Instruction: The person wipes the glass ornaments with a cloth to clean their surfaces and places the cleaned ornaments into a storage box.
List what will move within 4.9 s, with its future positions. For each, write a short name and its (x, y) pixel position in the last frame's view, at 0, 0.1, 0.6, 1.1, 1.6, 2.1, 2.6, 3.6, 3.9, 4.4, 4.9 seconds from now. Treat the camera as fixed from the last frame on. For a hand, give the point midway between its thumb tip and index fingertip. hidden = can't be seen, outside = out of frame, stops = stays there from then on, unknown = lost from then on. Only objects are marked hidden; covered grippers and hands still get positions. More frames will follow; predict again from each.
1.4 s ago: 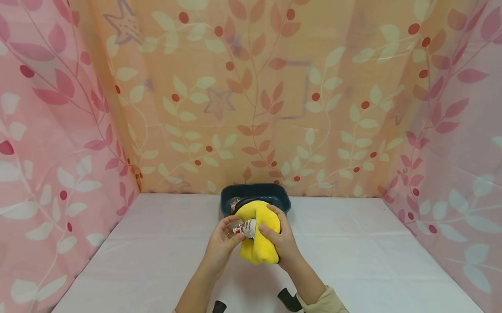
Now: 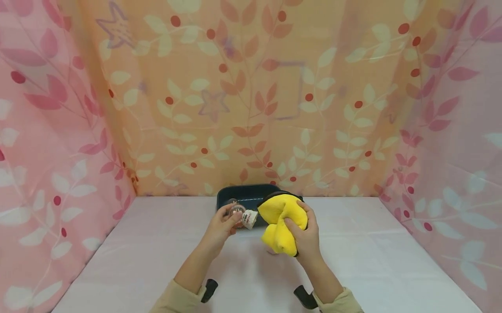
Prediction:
yellow cleaning cloth: (282, 223) (287, 222) (297, 225) (299, 228) (299, 229) (298, 231) (300, 231) (310, 231) (309, 231) stops
glass globe with white base: (244, 217) (244, 214) (245, 204) (250, 205) stops
left hand: (238, 210) (238, 206) (244, 198) (251, 202) (251, 206) (250, 205) (244, 203) (264, 243) (272, 247) (274, 248) (273, 251)
right hand: (291, 212) (295, 212) (306, 214) (307, 217) (306, 218) (306, 219) (308, 218) (318, 220) (318, 221) stops

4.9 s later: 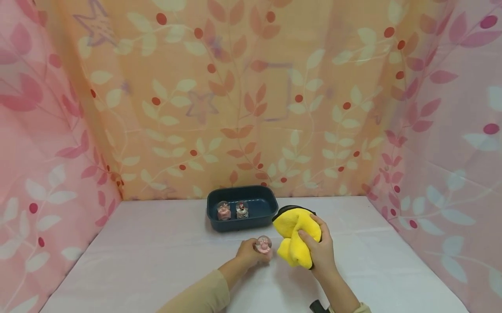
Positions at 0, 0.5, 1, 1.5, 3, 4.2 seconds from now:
yellow cleaning cloth: (296, 235) (295, 235) (292, 233) (284, 229) (266, 228) (263, 232)
glass globe with pink base: (264, 248) (254, 242) (251, 233) (249, 230) (250, 237) (244, 231)
left hand: (264, 253) (258, 250) (254, 240) (253, 238) (252, 234) (247, 231)
right hand: (305, 223) (304, 224) (299, 222) (292, 218) (270, 220) (259, 227)

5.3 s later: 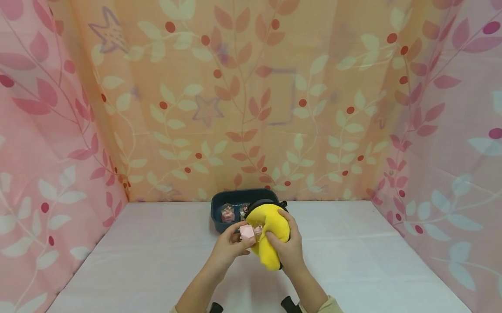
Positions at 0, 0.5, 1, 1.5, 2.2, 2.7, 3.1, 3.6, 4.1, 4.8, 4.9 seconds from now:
right hand: (271, 224) (278, 221) (269, 227) (267, 227) (275, 222) (284, 218) (263, 228) (269, 224) (276, 220) stops

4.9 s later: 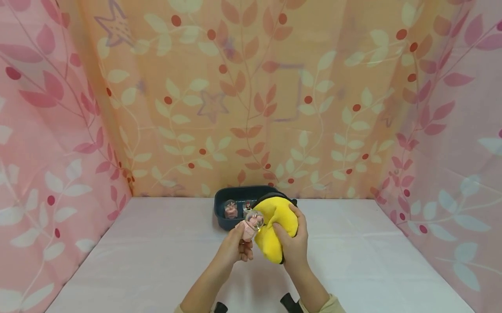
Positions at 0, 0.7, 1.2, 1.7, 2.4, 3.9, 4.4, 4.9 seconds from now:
glass globe with pink base: (251, 224) (253, 231) (255, 234) (253, 232) (255, 233) (241, 233) stops
right hand: (281, 216) (270, 219) (278, 214) (272, 219) (274, 220) (280, 219) stops

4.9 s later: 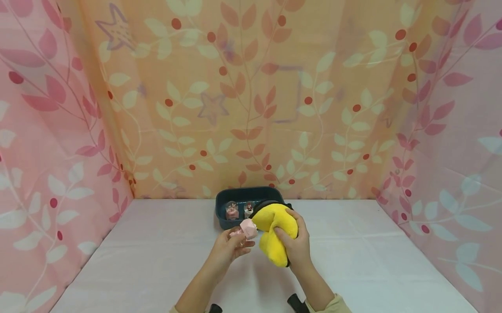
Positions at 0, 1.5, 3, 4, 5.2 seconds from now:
right hand: (280, 220) (268, 220) (264, 226) (282, 218) (269, 224)

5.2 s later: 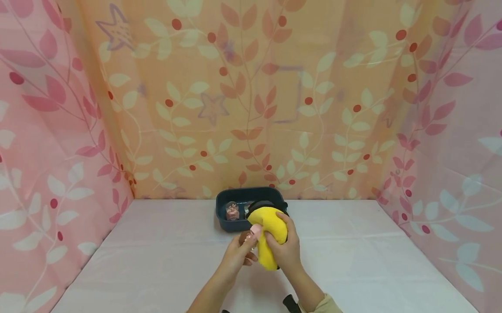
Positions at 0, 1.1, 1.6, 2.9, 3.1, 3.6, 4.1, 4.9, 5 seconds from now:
right hand: (269, 224) (260, 229) (266, 226) (262, 228) (267, 226) (281, 221) (261, 231) (279, 219) (277, 218)

